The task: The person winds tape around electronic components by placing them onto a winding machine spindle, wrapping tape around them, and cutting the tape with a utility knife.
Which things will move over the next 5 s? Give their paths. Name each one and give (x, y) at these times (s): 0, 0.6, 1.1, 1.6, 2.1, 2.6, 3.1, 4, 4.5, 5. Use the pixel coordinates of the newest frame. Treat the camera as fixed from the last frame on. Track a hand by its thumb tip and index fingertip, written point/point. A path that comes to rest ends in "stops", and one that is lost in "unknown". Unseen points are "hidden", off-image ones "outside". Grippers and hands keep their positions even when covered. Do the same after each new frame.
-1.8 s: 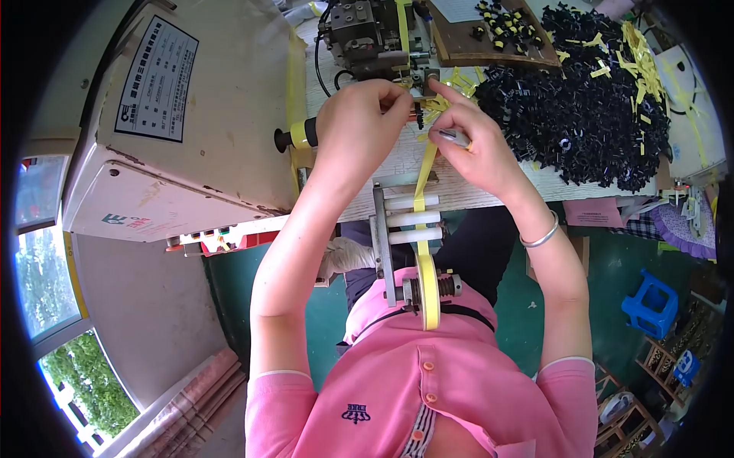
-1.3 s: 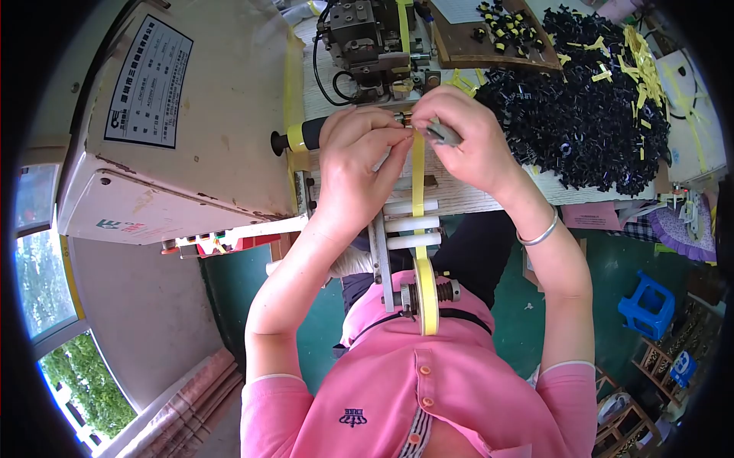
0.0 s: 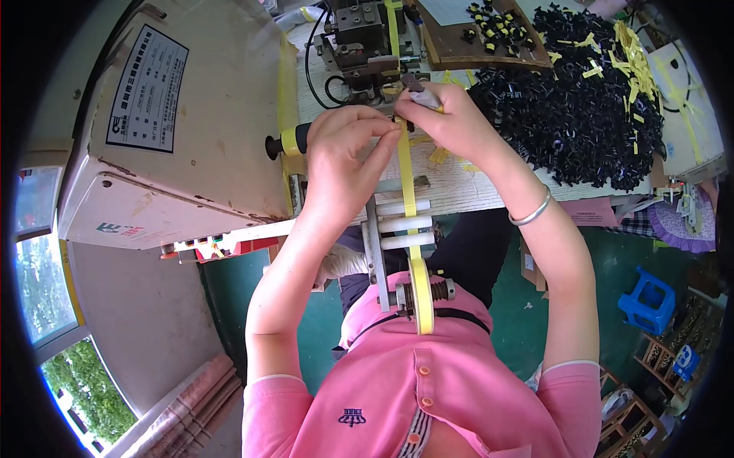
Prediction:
yellow utility knife: (432, 103) (441, 130) (458, 118) (461, 113) (460, 114) (456, 120) (453, 119) (442, 165) (433, 169) (422, 167)
long yellow tape from roll: (407, 181) (408, 183) (407, 180) (408, 178) (408, 177) (408, 176) (407, 176) (408, 180) (408, 182) (402, 148)
left hand: (392, 136)/(388, 129) (394, 134)/(390, 127) (398, 125)/(394, 120) (399, 120)/(395, 115) (397, 119)/(397, 115) (397, 127)/(395, 118) (395, 130)/(399, 118) (400, 123)/(397, 118) (403, 123)/(398, 115) (397, 122)/(398, 110)
right hand: (397, 110)/(403, 114) (405, 128)/(414, 126) (419, 116)/(422, 117) (427, 108)/(433, 111) (427, 109)/(437, 114) (424, 117)/(432, 119) (423, 115)/(433, 119) (432, 141)/(428, 171) (418, 142)/(420, 171) (409, 141)/(406, 167)

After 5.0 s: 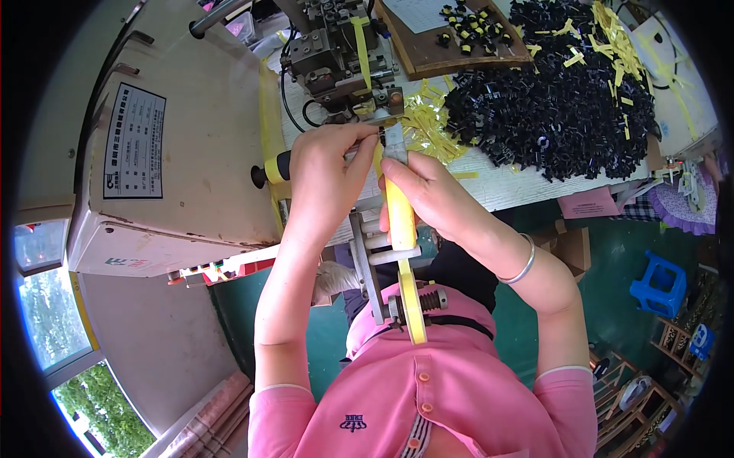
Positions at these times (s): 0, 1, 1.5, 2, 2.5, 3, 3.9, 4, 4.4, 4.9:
yellow utility knife: (398, 183) (416, 183) (412, 180) (473, 177) (479, 201) (480, 228) (471, 190) (466, 196) (491, 169) (464, 175)
short yellow tape strip: (464, 175) (464, 175) (464, 175) (464, 175) (460, 183) (463, 193) (413, 187) (408, 191) (415, 202) (405, 198)
long yellow tape from roll: (380, 166) (385, 190) (389, 196) stops
left hand: (369, 142)/(370, 130) (367, 123)/(363, 127) (360, 139)/(356, 135) (365, 147)/(365, 139) (376, 160)/(377, 150) (383, 165)/(384, 153) (415, 180)/(412, 172) (411, 180)/(409, 174) (414, 190)/(410, 186) (412, 190)/(408, 186)
right hand: (382, 160)/(384, 184) (403, 162)/(393, 178) (386, 187)/(408, 171) (465, 178)/(475, 173) (479, 204)/(473, 179) (485, 223)/(470, 200) (434, 191)/(430, 191) (432, 197)/(429, 190) (451, 178)/(453, 175) (425, 183)/(424, 182)

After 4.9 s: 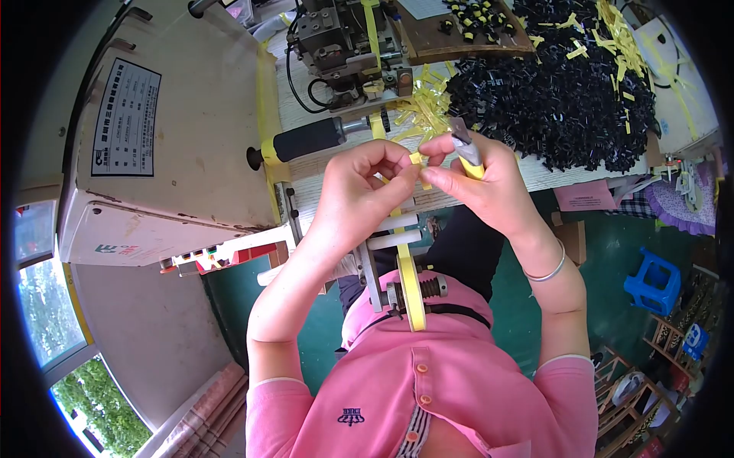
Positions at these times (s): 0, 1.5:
yellow utility knife: (469, 157) (419, 143)
left hand: (415, 171)/(410, 168) (365, 128)/(369, 112)
right hand: (429, 164)/(428, 163) (388, 149)/(383, 149)

